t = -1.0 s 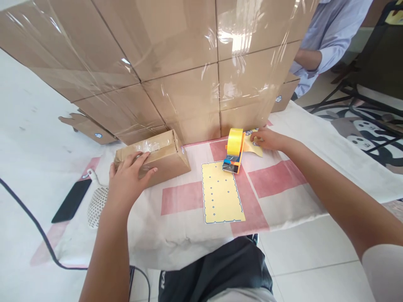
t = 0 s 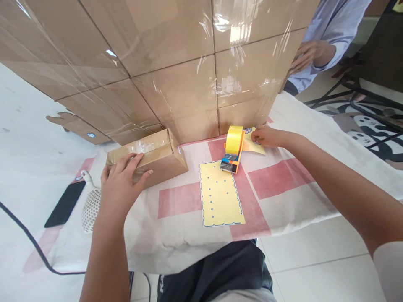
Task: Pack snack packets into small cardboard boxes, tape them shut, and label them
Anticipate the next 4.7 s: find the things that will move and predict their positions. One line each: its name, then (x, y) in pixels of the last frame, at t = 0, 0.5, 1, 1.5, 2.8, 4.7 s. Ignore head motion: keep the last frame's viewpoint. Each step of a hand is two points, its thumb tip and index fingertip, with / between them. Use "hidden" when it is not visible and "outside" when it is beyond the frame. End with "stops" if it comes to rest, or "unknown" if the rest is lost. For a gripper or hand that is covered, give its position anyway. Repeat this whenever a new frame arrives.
small cardboard box: (149, 160) (149, 160) (148, 159) (148, 159) (142, 166) (288, 89)
left hand: (148, 168)/(144, 155) (148, 168)/(143, 154) (149, 168)/(143, 154) (149, 169)/(142, 154) (139, 181)/(138, 166) (174, 220)/(181, 209)
right hand: (258, 143)/(255, 143) (255, 143)/(257, 144) (257, 142)/(253, 144) (261, 141)/(261, 142) (176, 169)/(177, 151) (267, 108)/(297, 81)

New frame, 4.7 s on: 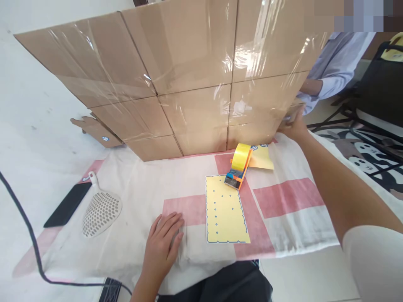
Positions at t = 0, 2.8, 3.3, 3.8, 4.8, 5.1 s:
small cardboard box: (100, 132) (100, 132) (100, 132) (123, 180) (139, 182) (137, 186)
yellow snack carton: hidden (104, 124) (48, 112) (116, 181) hidden hidden
left hand: (177, 232)/(185, 221) (112, 130)/(100, 122) (54, 133)/(41, 123) (94, 195)/(110, 197) (99, 201)/(76, 185) (99, 199)/(86, 175)

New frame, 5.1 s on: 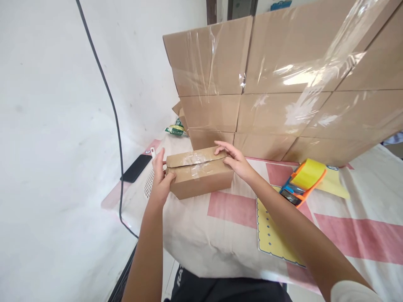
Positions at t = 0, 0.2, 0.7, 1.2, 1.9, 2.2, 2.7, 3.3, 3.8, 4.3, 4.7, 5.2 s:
tape dispenser with yellow roll: (303, 182) (303, 182) (303, 182) (292, 177) (260, 178) (251, 178) (252, 181) (250, 186) (258, 185) (262, 184) (259, 186) (259, 187)
left hand: (172, 173)/(167, 150) (183, 173)/(185, 164) (201, 177)/(192, 164) (199, 177)/(192, 162) (233, 202)/(230, 209) (250, 200)/(250, 217) (253, 209)/(252, 225) (251, 223)/(249, 241) (256, 218)/(252, 233) (258, 221)/(248, 234) (259, 225)/(255, 245) (263, 232)/(261, 254)
right hand: (224, 160)/(216, 141) (224, 155)/(216, 150) (241, 154)/(237, 136) (301, 185)/(302, 181) (276, 180)/(272, 190) (265, 182)/(262, 192) (270, 175)/(265, 187) (269, 177)/(265, 189) (279, 185)/(271, 193) (284, 185)/(276, 194) (282, 180)/(275, 193) (280, 177)/(275, 191)

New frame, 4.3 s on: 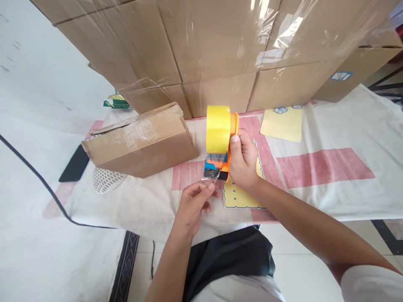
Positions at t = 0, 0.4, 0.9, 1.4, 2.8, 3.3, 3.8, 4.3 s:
small cardboard box: (141, 143) (141, 143) (141, 143) (141, 143) (141, 143) (149, 145) (141, 145) (143, 143)
tape dispenser with yellow roll: (220, 141) (218, 144) (219, 146) (234, 137) (238, 138) stops
left hand: (215, 183)/(208, 198) (216, 187)/(214, 207) (220, 192)/(220, 213) (240, 198)/(230, 219) (141, 184)/(150, 187) (152, 155)/(146, 136) (157, 153)/(156, 129) (165, 152)/(162, 129)
right hand: (235, 134)/(230, 148) (233, 129)/(231, 147) (233, 126)/(232, 145) (244, 122)/(250, 134) (134, 127)/(138, 132) (140, 122)/(128, 105) (262, 103)/(266, 105) (283, 113)/(275, 110)

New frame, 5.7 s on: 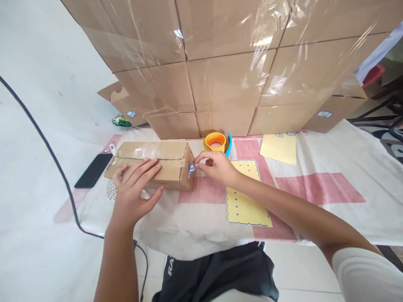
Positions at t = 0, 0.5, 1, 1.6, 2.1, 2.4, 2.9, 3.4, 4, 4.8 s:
tape dispenser with yellow roll: (217, 144) (217, 144) (237, 145) (251, 138) (246, 139) stops
small blue-white sticker: (192, 169) (227, 154) (254, 143) (254, 145) (229, 168) (230, 162) (190, 167) stops
blue-edged label sticker: hidden hidden hidden hidden (224, 170) (217, 172) (131, 187) (132, 171) (209, 206) (240, 165)
left hand: (160, 184)/(162, 168) (219, 188)/(215, 175) (239, 157)/(220, 135) (242, 153)/(238, 136) (224, 169)/(223, 178) (215, 175)/(214, 185) (125, 185)/(128, 191) (126, 166)/(129, 175) (197, 207)/(201, 206) (132, 202)/(142, 197)
right hand: (194, 166)/(195, 168) (231, 154)/(231, 155) (257, 139)/(258, 140) (258, 144)/(259, 144) (236, 165)/(235, 170) (234, 162)/(236, 166) (193, 168)/(194, 169) (188, 174)/(189, 152) (205, 195)/(207, 199) (237, 165)/(253, 162)

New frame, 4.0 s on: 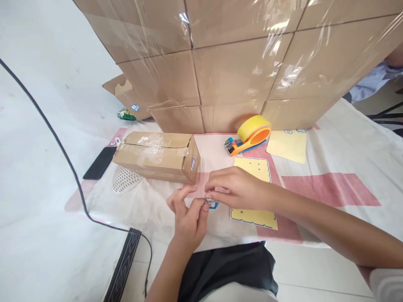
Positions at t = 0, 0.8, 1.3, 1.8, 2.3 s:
small cardboard box: (157, 157) (157, 157) (157, 156) (181, 145) outside
blue-edged label sticker: (212, 203) (245, 162) stops
left hand: (200, 203)/(204, 203) (135, 196)/(145, 192) (120, 160)/(125, 158) (125, 176)/(137, 160) (237, 240)/(251, 219)
right hand: (208, 192)/(209, 196) (241, 162)/(259, 159) (219, 168)/(213, 148) (215, 189)/(245, 115) (366, 146)/outside

